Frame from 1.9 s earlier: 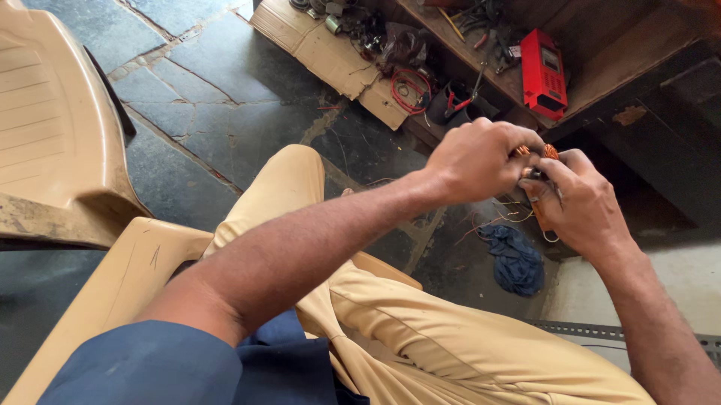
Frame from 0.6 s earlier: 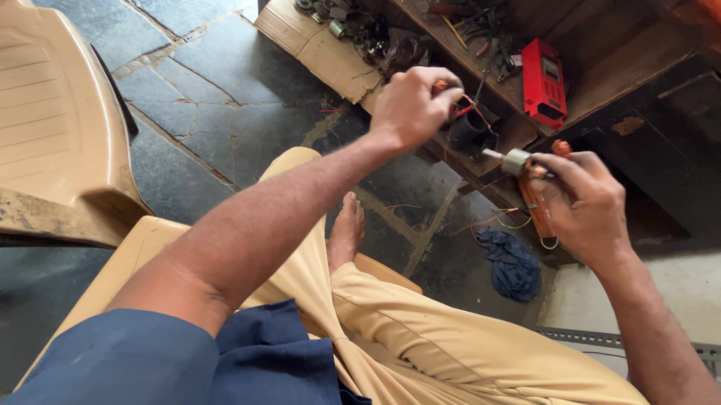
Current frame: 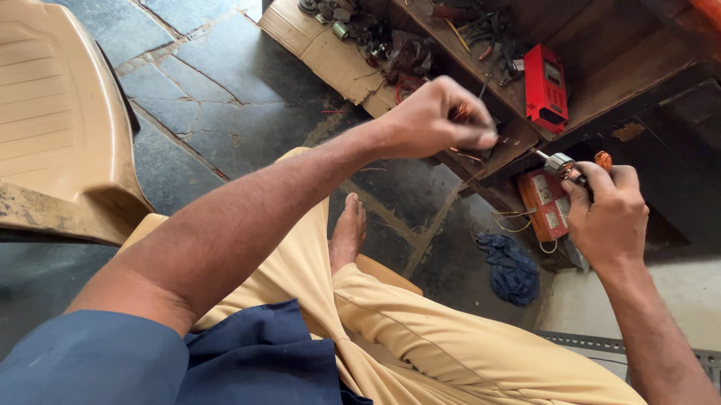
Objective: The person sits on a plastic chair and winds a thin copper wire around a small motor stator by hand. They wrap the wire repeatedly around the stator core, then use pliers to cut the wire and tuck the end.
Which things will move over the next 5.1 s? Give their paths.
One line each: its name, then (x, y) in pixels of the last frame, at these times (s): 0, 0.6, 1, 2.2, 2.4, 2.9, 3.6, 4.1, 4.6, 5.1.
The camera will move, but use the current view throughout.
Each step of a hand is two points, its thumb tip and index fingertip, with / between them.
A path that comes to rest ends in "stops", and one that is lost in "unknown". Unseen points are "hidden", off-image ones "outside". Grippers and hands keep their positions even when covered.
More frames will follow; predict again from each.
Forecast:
small motor stator core with shaft: (561, 166) (548, 162) (577, 166) (650, 207) (600, 182) (544, 164) (510, 150) (496, 192) (536, 182) (497, 195)
thin copper wire: (496, 135) (465, 93) (473, 107) (477, 119) (491, 93) (449, 168) (500, 176) (478, 184) (508, 199) (470, 157)
small coiled copper wire bundle: (604, 161) (591, 155) (621, 161) (690, 202) (633, 177) (576, 154) (536, 127) (517, 173) (567, 165) (521, 174)
left hand: (490, 143)/(488, 142) (419, 42)/(419, 46) (413, 69)/(414, 69) (406, 27)/outside (414, 54)/(375, 6) (361, 202)/(354, 177) (497, 174)/(491, 154) (472, 184)/(472, 179) (476, 202)/(485, 197) (448, 127)/(455, 124)
right hand: (569, 183)/(578, 170) (561, 187)/(569, 169) (579, 179)/(594, 179) (642, 220)/(669, 222) (593, 204)/(615, 197) (543, 187)/(559, 170) (519, 173)/(529, 151) (520, 216)/(516, 193) (537, 204)/(554, 178) (518, 217)/(512, 192)

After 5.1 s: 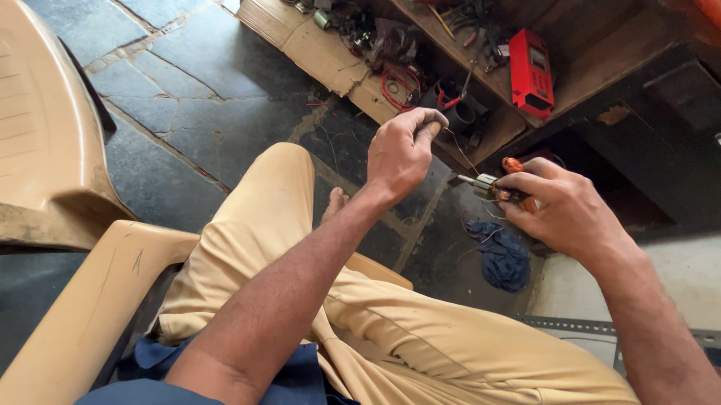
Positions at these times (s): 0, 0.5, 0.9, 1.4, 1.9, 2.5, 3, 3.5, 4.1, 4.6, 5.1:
small motor stator core with shaft: (487, 187) (538, 147) (538, 159) (510, 166) (534, 159) (549, 164) (543, 164) (528, 167) (527, 178) (547, 157) (520, 188)
thin copper wire: (460, 149) (462, 144) (499, 164) (501, 193) (487, 177) (454, 140) (497, 133) (424, 146) (421, 138) (384, 147) (493, 141)
small coiled copper wire bundle: (511, 165) (583, 133) (575, 143) (540, 150) (577, 144) (596, 144) (586, 146) (571, 144) (554, 154) (597, 140) (562, 168)
left hand: (436, 118)/(443, 116) (401, 134)/(403, 130) (452, 188)/(455, 149) (493, 188)/(499, 181) (455, 173)/(460, 167) (372, 106)/(386, 99) (462, 158)/(480, 109) (491, 182)/(505, 158) (512, 173)/(508, 163) (465, 156)/(470, 154) (465, 106)/(473, 109)
right hand: (508, 209)/(503, 184) (548, 168)/(561, 154) (542, 181)/(557, 161) (520, 191)/(526, 167) (546, 181)/(557, 157) (561, 184)/(574, 169) (552, 187)/(566, 163) (539, 191)/(551, 160) (528, 197)/(536, 166) (554, 182)/(571, 158) (537, 210)/(541, 184)

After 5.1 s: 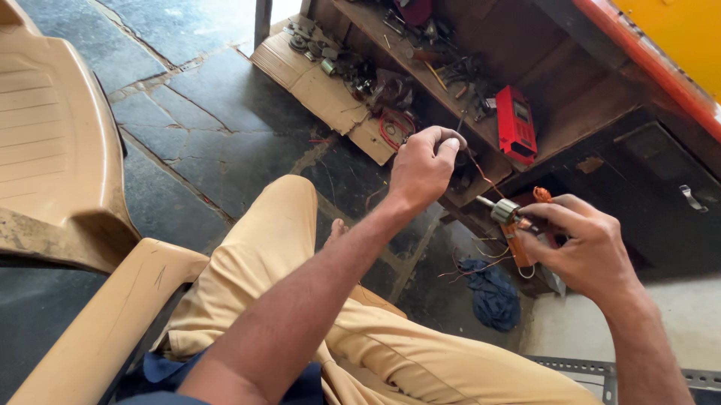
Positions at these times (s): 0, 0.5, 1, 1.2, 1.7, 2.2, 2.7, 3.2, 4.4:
small motor stator core with shaft: (506, 213) (476, 222) (537, 178) (539, 181) (533, 178) (520, 197) (538, 177) (537, 186) (536, 203)
thin copper wire: (480, 170) (485, 193) (465, 173) (480, 174) (512, 201) (510, 181) (503, 175) (503, 170) hidden
small coiled copper wire bundle: (542, 195) (502, 202) (573, 168) (574, 172) (571, 169) (546, 180) (578, 168) (576, 176) (554, 175)
left hand: (455, 139)/(462, 141) (513, 132)/(518, 118) (400, 166)/(407, 163) (419, 199)/(424, 176) (507, 204)/(505, 192) (526, 172)/(524, 164) (479, 162)/(484, 156) (526, 154)/(529, 141) (524, 215)/(512, 191)
right hand: (521, 233)/(524, 209) (495, 246)/(491, 221) (539, 195)/(553, 185) (542, 201)/(555, 189) (537, 198)/(550, 187) (520, 214)/(532, 191) (543, 198)/(557, 184) (544, 204)/(557, 191) (526, 212)/(541, 186)

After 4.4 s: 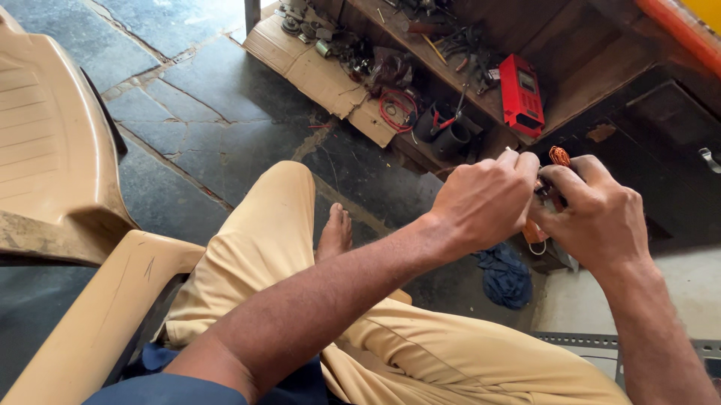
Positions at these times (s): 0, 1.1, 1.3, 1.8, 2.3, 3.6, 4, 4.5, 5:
small motor stator core with shaft: (541, 187) (531, 177) (518, 181) (543, 159) (566, 152) (581, 153) (604, 151) (661, 148) (560, 152)
thin copper wire: hidden (523, 184) (500, 164) (495, 147) (511, 146) (533, 172) (527, 156) (524, 92) (546, 170)
small coiled copper wire bundle: (559, 156) (560, 158) (551, 164) (587, 146) (611, 144) (632, 145) (656, 146) (712, 150) (604, 146)
left hand: (527, 200)/(514, 176) (516, 183)/(520, 172) (510, 165)/(508, 152) (463, 134)/(460, 130) (473, 133)/(476, 131) (482, 187)/(496, 182) (469, 156)/(472, 154) (363, 39)/(368, 47) (537, 185)/(541, 173)
right hand: (531, 196)/(545, 169) (522, 197)/(544, 176) (520, 203)/(535, 179) (548, 180)/(566, 167) (564, 176)/(587, 168) (580, 170)/(602, 168) (604, 174)/(630, 168) (655, 187)/(672, 186) (560, 175)/(583, 170)

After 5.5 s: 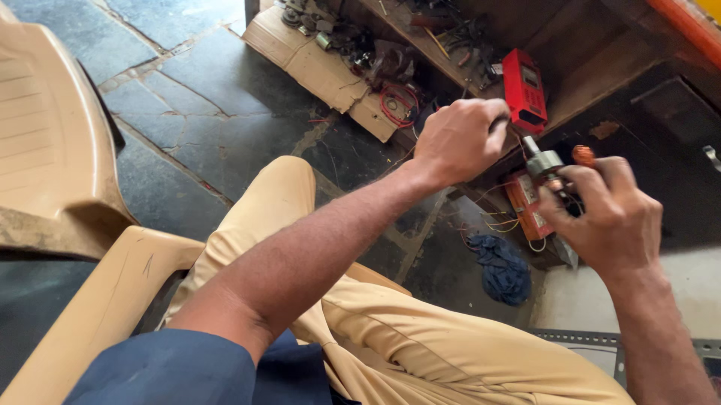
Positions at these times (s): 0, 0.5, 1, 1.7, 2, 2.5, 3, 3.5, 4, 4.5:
small motor stator core with shaft: (544, 166) (564, 168) (533, 179) (580, 161) (563, 158) (572, 153) (538, 167) (562, 154) (571, 148) (576, 151)
thin copper wire: (518, 141) (537, 168) (531, 143) (500, 172) (392, 190) (427, 151) (475, 150) (523, 149) (532, 166) (526, 177)
small coiled copper wire bundle: (584, 155) (601, 159) (554, 168) (623, 155) (606, 152) (615, 148) (567, 160) (611, 148) (615, 143) (621, 144)
left hand: (504, 122)/(506, 118) (513, 165)/(529, 163) (530, 86)/(534, 76) (429, 171)/(433, 170) (530, 177)/(532, 166) (544, 174)/(540, 170) (541, 132)/(541, 124) (493, 151)/(501, 149) (499, 128)/(520, 126) (518, 132)/(528, 133)
right hand: (548, 185)/(568, 172) (561, 187)/(582, 179) (530, 206)/(552, 186) (573, 180)/(602, 177) (558, 180)/(584, 171) (565, 177)/(591, 173) (535, 198)/(559, 177) (565, 175)/(585, 171) (589, 161)/(585, 163) (590, 165)/(591, 166)

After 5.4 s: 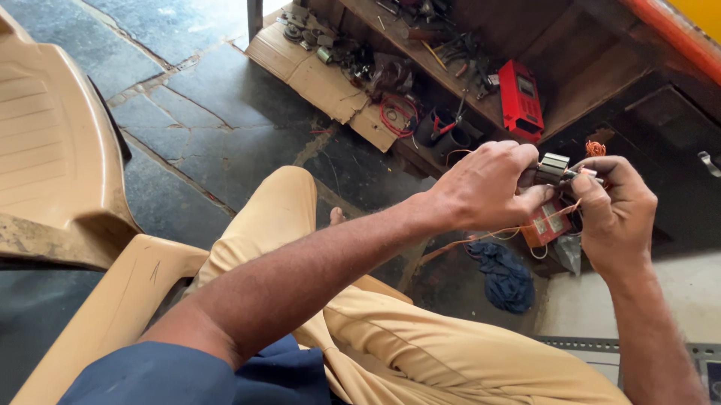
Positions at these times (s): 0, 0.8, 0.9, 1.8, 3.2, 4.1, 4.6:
small motor stator core with shaft: (553, 169) (550, 168) (553, 180) (550, 162) (571, 154) (567, 151) (546, 154)
thin copper wire: (507, 231) (464, 134) (468, 133) (511, 123) (512, 162) (521, 151) (493, 185)
small coiled copper wire bundle: (595, 150) (584, 145) (579, 154) (584, 157) (617, 147) (615, 147) (588, 147)
left hand: (542, 194)/(518, 181) (542, 191)/(530, 179) (547, 167)/(535, 156) (500, 82)/(477, 100) (473, 153)/(478, 114) (484, 144)/(495, 142) (537, 116)/(553, 124)
right hand: (579, 174)/(576, 178) (547, 179)/(567, 170) (541, 190)/(563, 172) (552, 189)/(574, 177) (564, 179)/(594, 173) (569, 169)/(586, 169) (557, 173)/(563, 169)

